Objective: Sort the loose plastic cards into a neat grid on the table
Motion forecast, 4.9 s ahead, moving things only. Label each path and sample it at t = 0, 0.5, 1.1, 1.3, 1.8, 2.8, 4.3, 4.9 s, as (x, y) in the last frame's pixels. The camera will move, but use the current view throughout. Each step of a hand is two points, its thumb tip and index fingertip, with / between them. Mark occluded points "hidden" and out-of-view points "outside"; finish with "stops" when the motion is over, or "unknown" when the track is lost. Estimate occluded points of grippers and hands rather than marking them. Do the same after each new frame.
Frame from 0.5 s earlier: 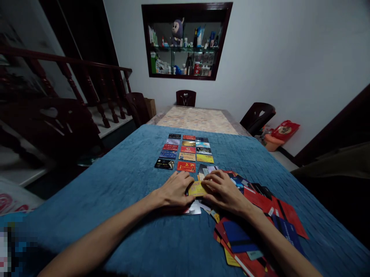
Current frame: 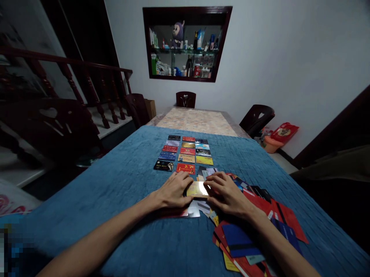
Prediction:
yellow card: (198, 189) (195, 188) (181, 184) (170, 182) (153, 180) stops
left hand: (192, 198)/(194, 187) (190, 195)/(191, 185) (175, 190)/(179, 181) (166, 187)/(170, 178) (152, 183)/(155, 175) (152, 183)/(155, 177) (163, 203)/(167, 195) (168, 217)/(168, 208)
right hand: (208, 197)/(202, 186) (206, 195)/(200, 186) (191, 192)/(188, 184) (181, 190)/(180, 181) (165, 188)/(167, 181) (165, 185)/(167, 181) (179, 216)/(177, 203) (184, 219)/(181, 207)

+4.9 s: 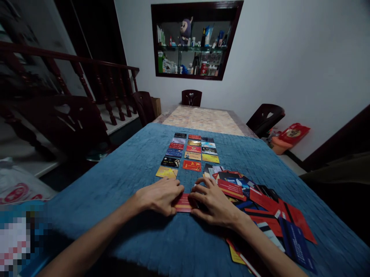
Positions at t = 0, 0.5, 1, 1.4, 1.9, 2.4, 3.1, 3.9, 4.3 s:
red card with gold stripe: (183, 203) (191, 198) (194, 187) (193, 187) (195, 183) (195, 180) (194, 162) (180, 144) (178, 143)
left hand: (175, 209)/(176, 201) (183, 203)/(183, 197) (185, 186)/(183, 193) (184, 187)/(188, 188) (183, 183)/(190, 182) (183, 179)/(190, 178) (184, 166)/(191, 154) (172, 147)/(179, 141) (171, 147)/(176, 143)
right hand: (191, 212)/(188, 201) (204, 205)/(195, 199) (206, 190)/(197, 183) (206, 188)/(198, 182) (205, 187)/(200, 176) (206, 184)/(200, 173) (202, 167)/(198, 155) (186, 150)/(186, 141) (184, 148)/(183, 146)

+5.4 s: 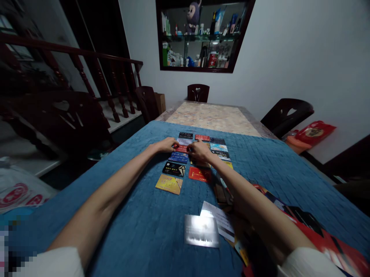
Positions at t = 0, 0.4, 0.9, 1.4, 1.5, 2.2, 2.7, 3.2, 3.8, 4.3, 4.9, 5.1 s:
glossy black card: (201, 231) (201, 231) (201, 231) (201, 231) (201, 231) (204, 234) (206, 226) (209, 214) (213, 212) (211, 201) (214, 202) (215, 206)
left hand: (173, 150)/(177, 150) (173, 146)/(178, 147) (181, 155)/(184, 158) (200, 189)/(199, 194) (202, 197)/(201, 201) (202, 251)/(202, 226) (198, 236)/(192, 232) (192, 211)/(197, 215) (208, 216)/(210, 212) (202, 204)/(207, 204) (208, 209)/(209, 206) (204, 207)/(215, 191)
right hand: (187, 152)/(188, 151) (189, 152)/(189, 149) (199, 162)/(196, 159) (214, 195)/(208, 190) (216, 205)/(210, 199) (215, 250)/(208, 229) (218, 235)/(212, 229) (227, 217)/(216, 210) (227, 216)/(214, 204) (226, 213)/(222, 198) (231, 209)/(225, 206) (233, 209)/(223, 205)

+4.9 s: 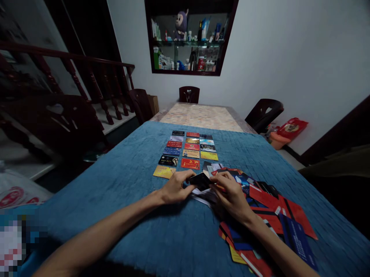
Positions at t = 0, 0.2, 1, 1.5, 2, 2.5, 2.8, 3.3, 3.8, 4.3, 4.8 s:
glossy black card: (200, 181) (201, 183) (205, 184) (202, 180) (202, 181) (200, 177) (193, 163) (184, 139) (180, 131) stops
left hand: (196, 186)/(196, 184) (193, 184)/(200, 171) (193, 183)/(202, 175) (193, 183)/(199, 171) (193, 185)/(199, 172) (191, 182)/(196, 168) (185, 167)/(190, 156) (177, 144)/(180, 137) (175, 135)/(177, 131) (174, 134)/(175, 132) (174, 136)/(175, 134)
right hand: (212, 184)/(208, 182) (213, 183)/(206, 181) (215, 183)/(206, 179) (210, 188)/(208, 172) (213, 187)/(206, 172) (209, 182)/(204, 171) (201, 169)/(198, 158) (189, 146)/(188, 138) (186, 136)/(184, 130) (183, 135)/(181, 131) (184, 136)/(181, 133)

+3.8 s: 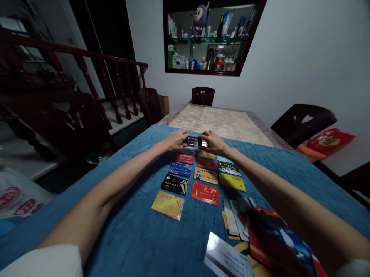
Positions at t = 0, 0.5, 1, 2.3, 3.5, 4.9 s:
red card with pale lettering: hidden hidden hidden (273, 252) (268, 269) outside
left hand: (186, 146)/(189, 140) (184, 143)/(185, 140) (184, 144)/(186, 142) (218, 171)/(217, 173) (253, 221)/(243, 212) (198, 209)/(197, 209)
right hand: (199, 148)/(197, 140) (196, 144)/(193, 139) (196, 146)/(193, 142) (229, 166)/(226, 166) (256, 221)/(248, 214) (236, 241)/(226, 224)

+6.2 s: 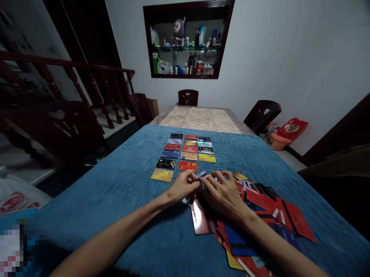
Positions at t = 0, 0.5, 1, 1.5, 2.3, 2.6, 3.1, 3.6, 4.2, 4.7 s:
lavender card: (201, 178) (214, 179) (208, 178) (205, 178) (200, 180) (202, 177) (202, 178) (201, 176) (184, 147) (175, 140)
left hand: (204, 183)/(195, 182) (196, 179)/(195, 180) (195, 181)/(198, 175) (194, 179)/(197, 177) (192, 178)/(198, 173) (194, 182)/(200, 171) (195, 186)/(201, 169) (193, 182)/(200, 167) (177, 152)/(181, 146) (169, 143)/(172, 141)
right hand: (204, 186)/(198, 182) (220, 179)/(217, 181) (214, 180)/(214, 181) (213, 182)/(213, 172) (211, 183)/(207, 171) (212, 183)/(208, 170) (212, 184)/(208, 169) (212, 183)/(206, 169) (192, 151)/(188, 144) (183, 143)/(181, 141)

